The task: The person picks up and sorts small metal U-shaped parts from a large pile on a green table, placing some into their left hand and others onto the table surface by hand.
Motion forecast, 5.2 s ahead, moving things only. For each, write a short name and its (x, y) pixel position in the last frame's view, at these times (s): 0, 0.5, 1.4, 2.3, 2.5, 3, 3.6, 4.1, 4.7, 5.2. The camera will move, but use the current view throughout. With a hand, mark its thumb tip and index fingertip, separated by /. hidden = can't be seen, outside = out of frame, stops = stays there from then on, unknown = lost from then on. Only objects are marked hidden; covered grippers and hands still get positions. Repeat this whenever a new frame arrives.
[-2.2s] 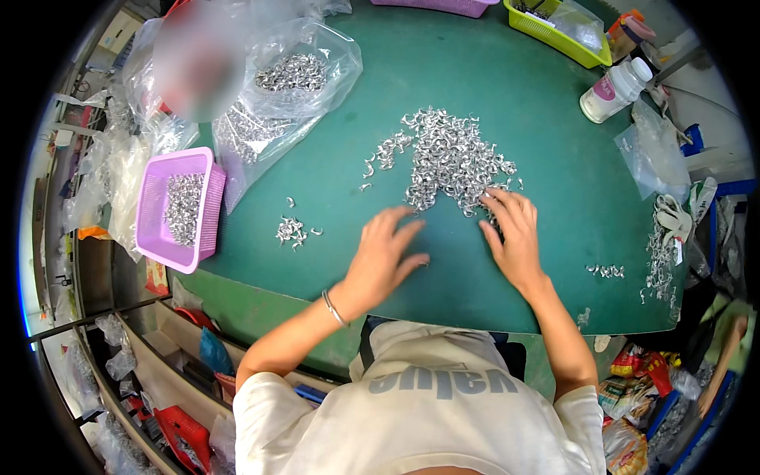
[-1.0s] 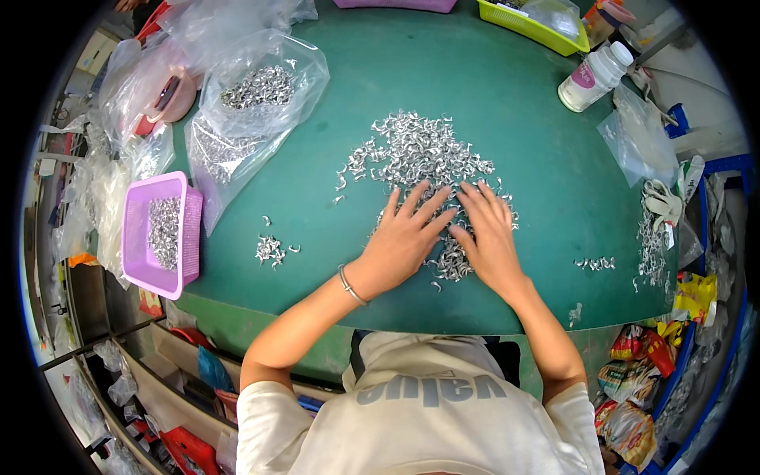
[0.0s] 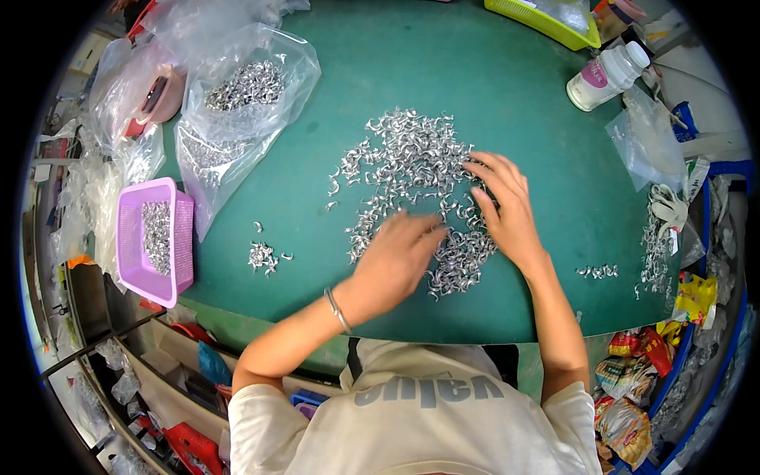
small metal U-shaped part: hidden hidden hidden (452, 274) (455, 276) (464, 308) (465, 321) hidden hidden hidden
left hand: (429, 258)/(443, 231) (384, 218)/(388, 187) (405, 230)/(413, 207) (417, 285)/(431, 269) (411, 286)/(424, 270) (455, 312)/(460, 298) (455, 320)/(461, 319) (428, 311)/(436, 310) (434, 293)/(441, 282) (436, 301)/(438, 283)
right hand: (478, 190)/(471, 169) (501, 211)/(498, 195) (469, 220)/(463, 208) (476, 280)/(480, 267) (464, 284)/(468, 274) (474, 309)/(465, 303) (473, 318)/(463, 316) (475, 289)/(478, 279) (461, 283)/(463, 272) (459, 282)/(464, 278)

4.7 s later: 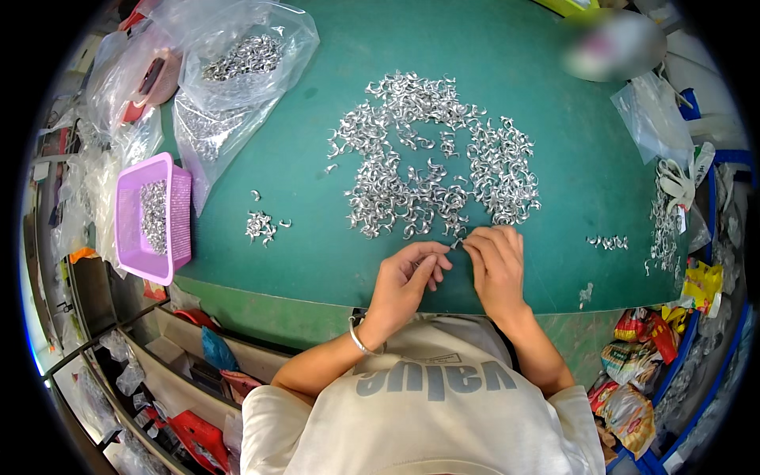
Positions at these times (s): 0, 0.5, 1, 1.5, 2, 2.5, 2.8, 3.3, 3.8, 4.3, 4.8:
bunch of small metal parts: hidden (420, 271) (427, 274) (423, 271) (420, 269) (417, 266) (419, 277) (422, 283) (423, 286) (421, 262) (421, 279)
small metal U-shaped part: (457, 243) (458, 248) (460, 278) (453, 288) hidden hidden hidden hidden hidden hidden hidden
small metal U-shaped part: hidden hidden hidden hidden (465, 235) (455, 247) (455, 274) (456, 283) hidden hidden hidden
small metal U-shaped part: hidden hidden hidden hidden hidden hidden hidden hidden (467, 218) (464, 247) (467, 279)
left hand: (439, 259)/(446, 248) (441, 269)/(443, 249) (449, 279)/(452, 268) (444, 281)/(451, 284) (434, 259)/(448, 259) (440, 264)/(445, 251) (444, 280)/(449, 270) (443, 285)/(451, 280) (430, 264)/(438, 273) (444, 261)/(449, 245) (451, 285)/(453, 274)
right hand: (467, 250)/(469, 238) (465, 249)/(470, 244) (461, 286)/(460, 273) (461, 291)/(464, 283) (469, 244)/(472, 236) (462, 253)/(466, 247) (456, 278)/(459, 264) (455, 290)/(460, 280) (475, 226)/(475, 216) (472, 254)/(475, 247) (467, 285)/(473, 269)

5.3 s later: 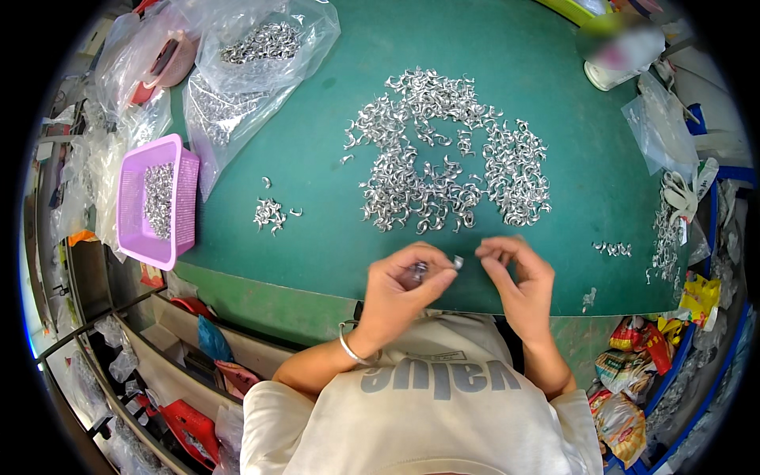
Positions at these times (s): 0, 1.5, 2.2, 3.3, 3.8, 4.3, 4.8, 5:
bunch of small metal parts: (417, 271) (414, 263) (279, 238) (426, 272) (426, 272) (424, 277) (425, 258) (429, 261)
small metal U-shaped part: hidden (457, 257) (287, 218) hidden hidden hidden hidden hidden
small metal U-shaped part: hidden hidden (459, 221) (471, 265) (469, 267) hidden hidden hidden
left hand: (449, 271)/(448, 266) (452, 265)/(451, 251) (293, 221)/(288, 221) (458, 267)/(462, 258) (455, 271)/(461, 259) (426, 266)/(436, 259) (451, 260)/(452, 241) (449, 264)/(453, 254)
right hand: (482, 263)/(485, 247) (467, 258)/(458, 253) (469, 228)/(471, 219) (474, 271)/(480, 254) (467, 279)/(476, 266) (464, 227)/(467, 214) (464, 261)/(466, 257) (462, 272)/(468, 259)

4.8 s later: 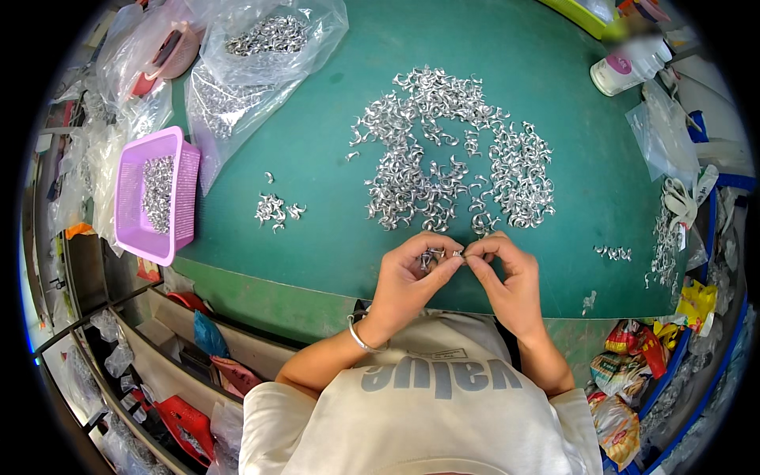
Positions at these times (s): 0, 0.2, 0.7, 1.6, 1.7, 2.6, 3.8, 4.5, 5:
bunch of small metal parts: (430, 258) (434, 261) (444, 273) (427, 264) (430, 263) hidden (440, 274) (436, 302) (440, 295)
small metal U-shaped part: hidden hidden hidden hidden hidden hidden (488, 266) (471, 309) hidden
left hand: (456, 261)/(457, 242) (454, 265)/(458, 254) (446, 259)/(458, 258) (453, 266)/(456, 255) (454, 264)/(457, 256) (351, 191)/(355, 182) (474, 279)/(475, 268) (458, 305)/(461, 309) (447, 271)/(463, 273)
right hand: (468, 262)/(471, 257) (467, 273)/(473, 260) (470, 233)/(477, 222) (465, 274)/(470, 262) (468, 271)/(476, 260) (456, 211)/(460, 204) (493, 265)/(491, 264) (475, 311)/(480, 306) (481, 242)/(485, 233)

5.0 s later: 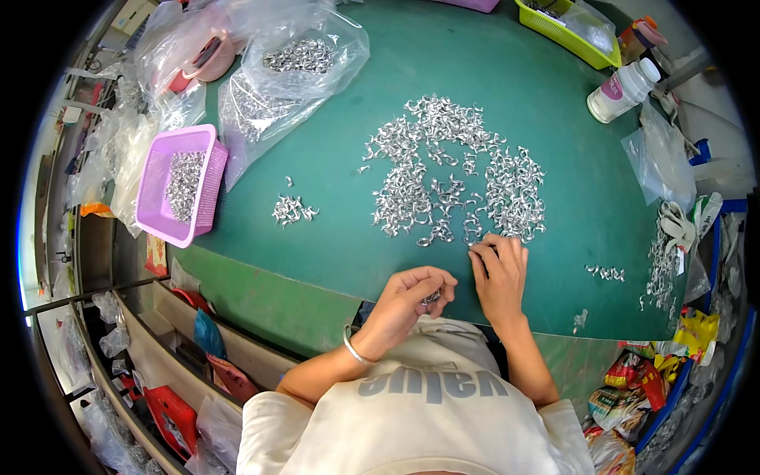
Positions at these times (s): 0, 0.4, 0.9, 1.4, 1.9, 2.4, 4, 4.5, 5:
bunch of small metal parts: (431, 298) (435, 279) (448, 292) (423, 271) (430, 280) (440, 291) (435, 279) (437, 280) (423, 270)
small metal U-shaped part: (470, 246) (465, 281) (465, 280) hidden hidden hidden hidden hidden hidden
small metal U-shaped part: hidden hidden hidden (469, 253) (468, 282) hidden hidden hidden hidden
small metal U-shaped part: hidden hidden hidden hidden hidden hidden (465, 285) (436, 271) hidden
left hand: (439, 276)/(454, 280) (458, 279)/(461, 270) (452, 276)/(463, 280) (444, 271)/(449, 264) (456, 284)/(458, 278) (447, 268)/(446, 284) (454, 279)/(465, 275) (443, 280)/(454, 272) (444, 267)/(454, 259)
right hand: (475, 256)/(478, 246) (472, 282)/(470, 278) (471, 284)/(474, 277) (475, 261)/(478, 252) (467, 286)/(473, 276) (482, 238)/(486, 228) (470, 288)/(472, 282) (480, 234)/(483, 224) (479, 243)/(483, 234)

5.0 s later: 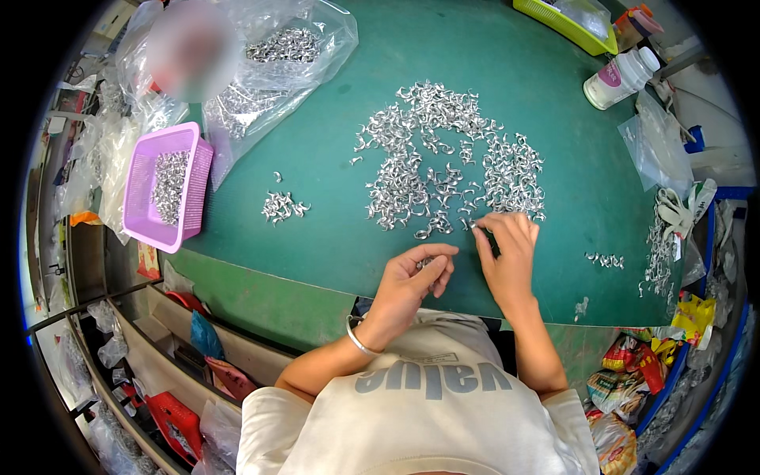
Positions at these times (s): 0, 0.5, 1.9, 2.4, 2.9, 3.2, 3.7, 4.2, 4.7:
bunch of small metal parts: (423, 264) (431, 270) (428, 272) (432, 283) (427, 262) (429, 271) (430, 280) (428, 271) (430, 267)
small metal U-shaped part: (471, 224) (462, 268) hidden hidden hidden hidden hidden hidden hidden
small metal U-shaped part: hidden hidden hidden (466, 213) (463, 253) (467, 268) (471, 284) (463, 274) hidden
left hand: (444, 260)/(454, 251) (456, 272)/(457, 261) (452, 275)/(452, 272) (439, 264)/(444, 272) (458, 261)/(460, 246) (456, 274)/(460, 261) (456, 283)/(461, 277) (446, 265)/(450, 277) (456, 267)/(460, 261)
right hand: (479, 233)/(483, 224) (469, 271)/(469, 264) (465, 278)/(470, 272) (471, 216)/(472, 208) (468, 258)/(471, 250) (468, 277)/(477, 265) (464, 293)/(476, 274) (498, 258)/(502, 244) (484, 268)/(489, 261)

